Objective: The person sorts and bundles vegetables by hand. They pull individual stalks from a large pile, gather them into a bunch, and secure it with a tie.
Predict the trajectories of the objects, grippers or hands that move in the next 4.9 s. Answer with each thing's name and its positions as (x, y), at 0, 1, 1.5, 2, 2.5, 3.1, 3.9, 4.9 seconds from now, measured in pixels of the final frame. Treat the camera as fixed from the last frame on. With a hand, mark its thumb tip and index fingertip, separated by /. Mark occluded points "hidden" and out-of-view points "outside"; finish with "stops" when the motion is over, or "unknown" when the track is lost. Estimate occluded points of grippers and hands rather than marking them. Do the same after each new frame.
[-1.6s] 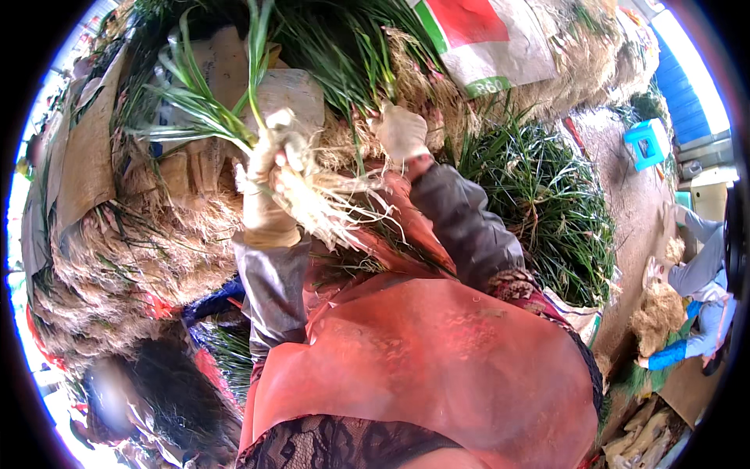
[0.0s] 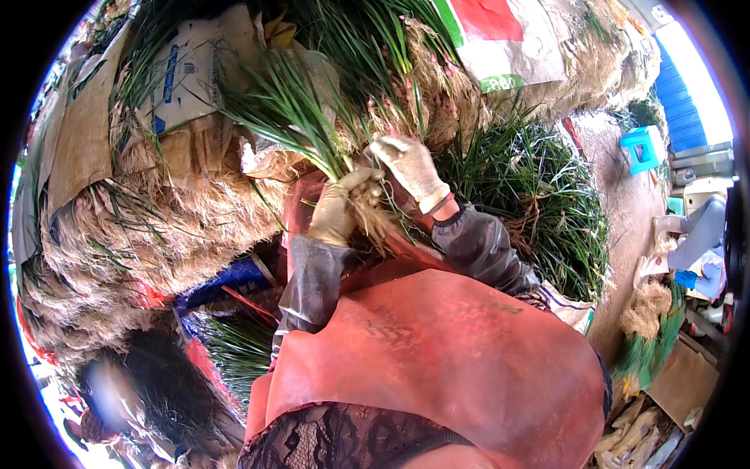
bunch of green garlic stalks: (322, 152) (320, 168) (321, 168) (307, 155) (324, 155) (311, 148) (282, 151) (317, 172)
left hand: (366, 172)/(368, 168) (357, 178)/(368, 176) (359, 180)/(366, 176) (357, 167)/(358, 159) (377, 174)/(378, 171) (352, 168)/(359, 156) (318, 170)/(328, 167) (366, 186)/(372, 181)
right hand: (382, 145)/(380, 143) (383, 127)/(388, 128) (403, 131)/(402, 132) (399, 128)/(399, 129) (358, 158)/(352, 147) (436, 85)/(451, 89) (398, 36)/(408, 21) (389, 144)/(377, 143)

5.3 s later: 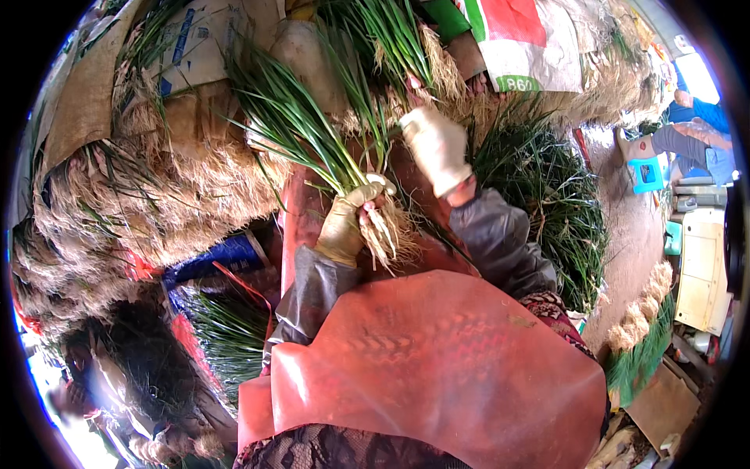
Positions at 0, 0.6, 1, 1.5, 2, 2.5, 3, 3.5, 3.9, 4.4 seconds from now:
bunch of green garlic stalks: (332, 164) (332, 168) (327, 173) (303, 162) (321, 152) (324, 163) (334, 165) (312, 177) (325, 177) (327, 178)
left hand: (374, 187)/(380, 183) (369, 177)/(375, 184) (353, 182)/(371, 183) (319, 181)/(332, 167) (351, 160)/(361, 159) (355, 176)/(368, 173) (358, 175)/(368, 183) (349, 186)/(350, 169) (368, 189)/(364, 187) (362, 195)/(359, 177)
right hand: (411, 121)/(410, 118) (359, 154)/(363, 155) (397, 146)/(391, 156) (407, 80)/(426, 82) (410, 114)/(406, 121) (360, 130)/(364, 131) (408, 134)/(410, 134) (378, 137)/(400, 134) (373, 162)/(386, 162) (374, 191)/(369, 191)

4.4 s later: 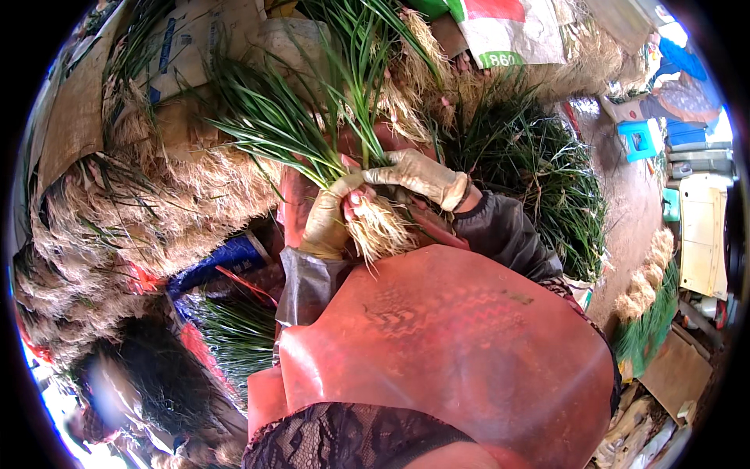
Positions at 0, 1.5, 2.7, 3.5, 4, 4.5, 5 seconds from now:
bunch of green garlic stalks: (322, 164) (326, 142) (317, 126) (302, 133) (288, 138) (287, 143) (312, 123)
handful of green garlic stalks: hidden hidden (371, 13) (371, 13) (366, 20) (355, 26) (413, 21)
left hand: (359, 177)/(353, 160) (367, 162)/(376, 157) (363, 135)/(373, 136) (333, 163)/(335, 144) (328, 147)/(335, 152) (325, 150)/(335, 149) (341, 133)/(353, 122)
right hand: (369, 174)/(364, 174) (367, 122)/(358, 120) (354, 97)/(359, 91) (367, 89)/(375, 94) (380, 49)/(383, 26) (398, 57)/(381, 44) (459, 69)/(450, 39)

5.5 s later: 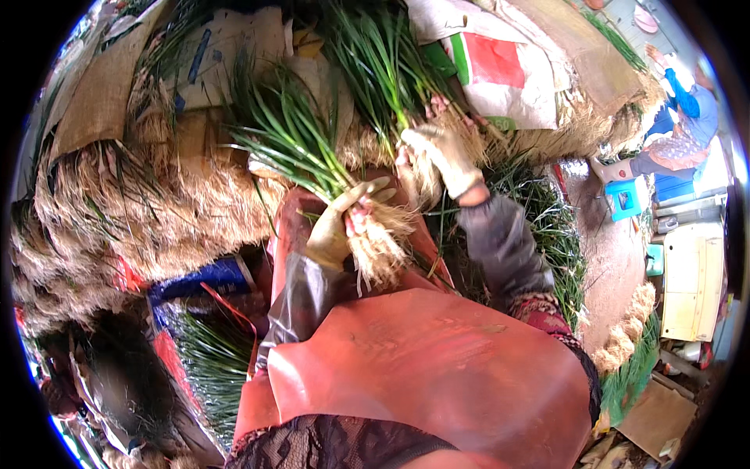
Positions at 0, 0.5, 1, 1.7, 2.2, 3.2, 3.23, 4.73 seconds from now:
bunch of green garlic stalks: (328, 179) (340, 193) (334, 199) (314, 190) (333, 201) (323, 188) (320, 187) (319, 192)
left hand: (361, 184)/(379, 183) (369, 204)/(383, 212) (301, 199)/(319, 187) (339, 206)/(346, 205) (362, 207)/(369, 203) (352, 204)/(362, 202) (351, 204)/(359, 202) (353, 208)/(354, 198)
right hand: (407, 138)/(400, 135) (408, 141)/(410, 141) (372, 171)/(366, 154) (390, 143)/(389, 149) (369, 171)/(373, 170) (367, 153)/(359, 156) (370, 151)/(362, 156) (385, 182)/(392, 177)

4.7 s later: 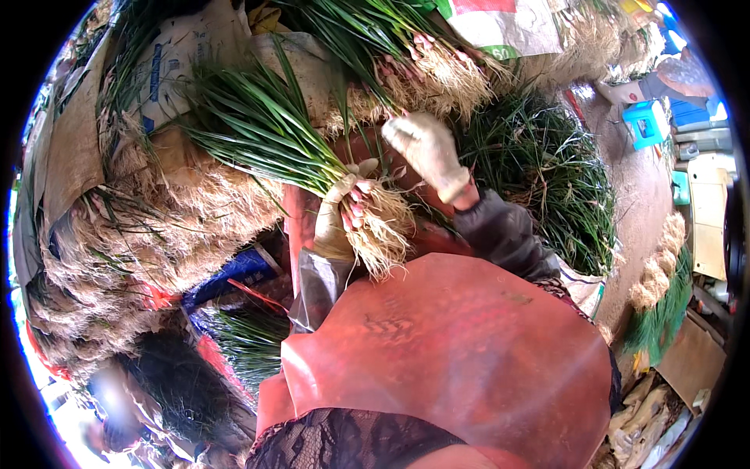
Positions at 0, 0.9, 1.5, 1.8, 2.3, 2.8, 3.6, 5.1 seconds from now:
bunch of green garlic stalks: (314, 164) (333, 158) (338, 148) (332, 158) (334, 153) (345, 164) (337, 155) (350, 126)
left hand: (354, 173)/(355, 162) (362, 171)/(375, 161) (364, 166)/(379, 169) (352, 167)/(367, 164) (333, 163)/(355, 157) (339, 163)/(362, 158) (337, 157)/(360, 150) (387, 135)/(395, 140)
right hand: (387, 138)/(394, 131) (399, 113)/(414, 112) (371, 124)/(354, 126) (401, 114)/(397, 116) (371, 126)/(369, 122) (461, 151)/(460, 134) (410, 131)/(417, 132) (394, 109)/(397, 102)

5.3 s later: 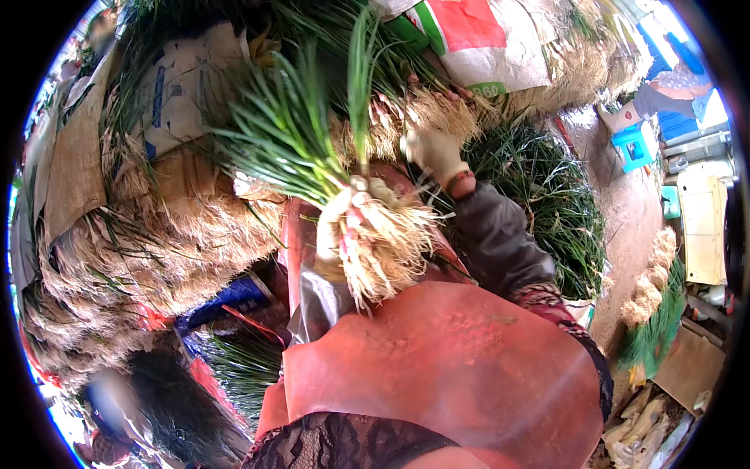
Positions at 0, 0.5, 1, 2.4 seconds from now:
bunch of green garlic stalks: (326, 182) (311, 183) (334, 190) (297, 216)
left hand: (346, 185)/(361, 180) (324, 190)/(344, 181) (359, 200)/(371, 201) (301, 230)/(310, 213)
right hand: (410, 137)/(415, 137) (413, 99)/(420, 90) (378, 163)/(376, 157) (424, 203)/(425, 188)

